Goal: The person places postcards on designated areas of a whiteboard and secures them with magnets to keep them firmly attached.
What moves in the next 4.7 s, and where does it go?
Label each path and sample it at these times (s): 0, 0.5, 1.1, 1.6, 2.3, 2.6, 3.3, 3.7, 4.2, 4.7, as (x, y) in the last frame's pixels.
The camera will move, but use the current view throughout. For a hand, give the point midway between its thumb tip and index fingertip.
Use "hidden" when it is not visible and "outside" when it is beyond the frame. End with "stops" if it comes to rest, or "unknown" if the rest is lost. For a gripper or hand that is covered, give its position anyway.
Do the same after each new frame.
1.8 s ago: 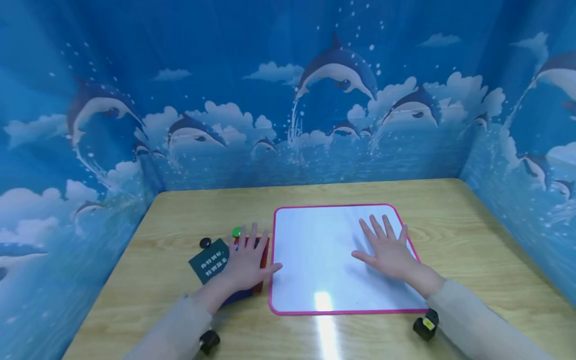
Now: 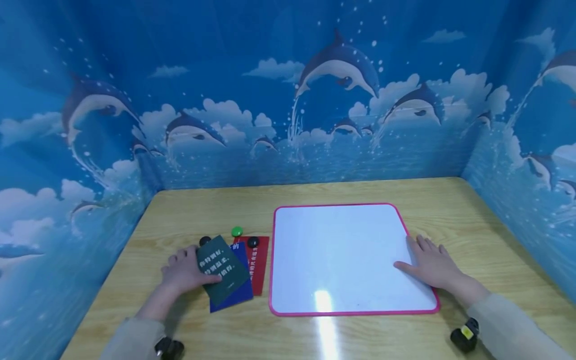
dark green postcard: (222, 269) (219, 268) (217, 261) (235, 257) (270, 256) (280, 257) (300, 256) stops
left hand: (206, 264) (195, 257) (186, 249) (209, 239) (247, 233) (259, 231) (280, 230) (282, 225) (271, 222) (253, 227)

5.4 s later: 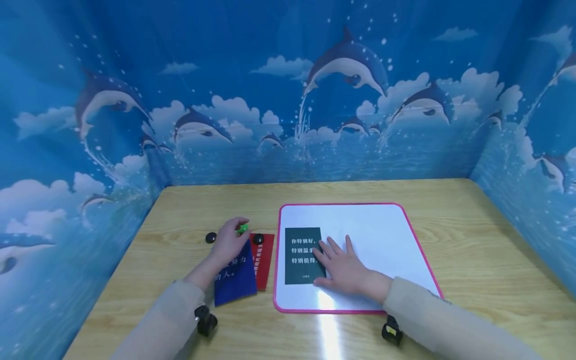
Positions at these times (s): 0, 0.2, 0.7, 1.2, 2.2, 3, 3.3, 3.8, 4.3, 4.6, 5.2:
round black magnet: (211, 238) (211, 238) (211, 238) (211, 238) (212, 236) (229, 228) (239, 226) (258, 225) (282, 223) (294, 224) (301, 228)
left hand: (248, 225) (247, 224) (229, 222) (216, 227) (209, 235) (229, 229) (238, 228) (258, 226) (282, 224) (294, 224) (302, 228)

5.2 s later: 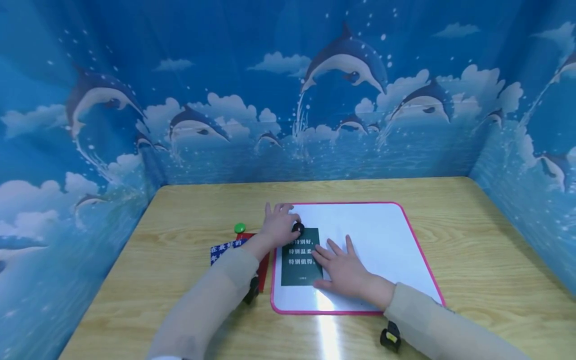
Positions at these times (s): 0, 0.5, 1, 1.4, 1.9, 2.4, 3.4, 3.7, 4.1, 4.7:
blue postcard: (223, 251) (223, 251) (223, 251) (223, 251) (223, 251) (223, 251) (231, 272) (230, 269) (228, 264) (226, 262)
left hand: (300, 227) (300, 231) (286, 229) (262, 225) (227, 232) (219, 245) (221, 260) (217, 252) (213, 242) (210, 239)

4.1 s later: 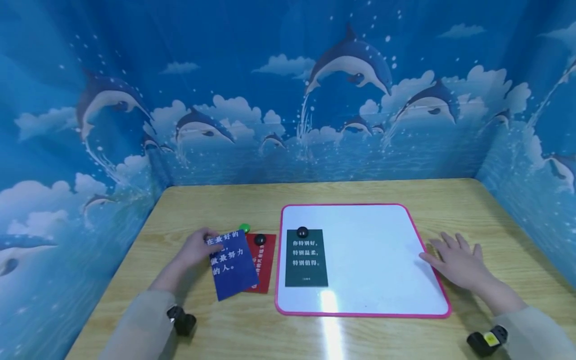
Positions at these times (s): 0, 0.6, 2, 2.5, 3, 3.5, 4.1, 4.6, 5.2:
blue postcard: (232, 264) (230, 262) (262, 250) (279, 248) (310, 249) (336, 250) (347, 253) stops
left hand: (217, 242) (215, 239) (248, 224) (266, 221) (298, 223) (324, 224) (334, 227) (333, 221) (316, 215)
right hand: (424, 249) (424, 249) (414, 255) stops

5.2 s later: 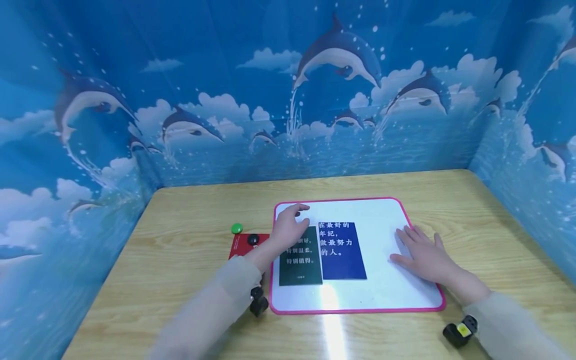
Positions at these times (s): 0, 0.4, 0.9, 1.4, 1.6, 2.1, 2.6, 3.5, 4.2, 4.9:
round green magnet: (237, 228) (237, 228) (237, 228) (237, 228) (237, 228) (237, 228) (236, 229) (234, 230) (257, 219) (302, 214)
left hand: (308, 213) (277, 222) (252, 239) (239, 249) (237, 249) (234, 238) (237, 229) (233, 229) (258, 220) (302, 214)
right hand: (393, 245) (366, 244) (349, 256) unknown

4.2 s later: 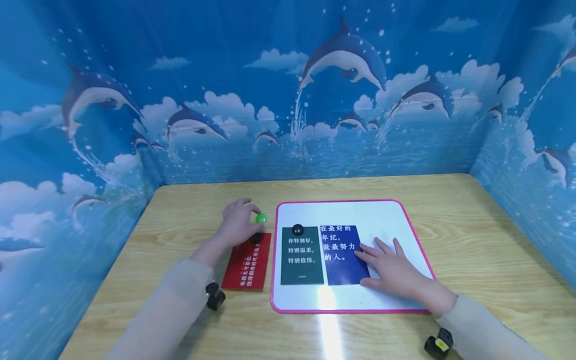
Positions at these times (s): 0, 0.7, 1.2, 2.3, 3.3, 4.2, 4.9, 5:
round green magnet: (260, 218) (304, 213) (323, 215) (341, 227) stops
left hand: (261, 219) (305, 214) (323, 216) (342, 226) (332, 225) (263, 227) (241, 249) (241, 249)
right hand: (356, 267) (356, 268) (355, 267) (356, 267) (359, 250) (381, 248) (395, 250) unknown

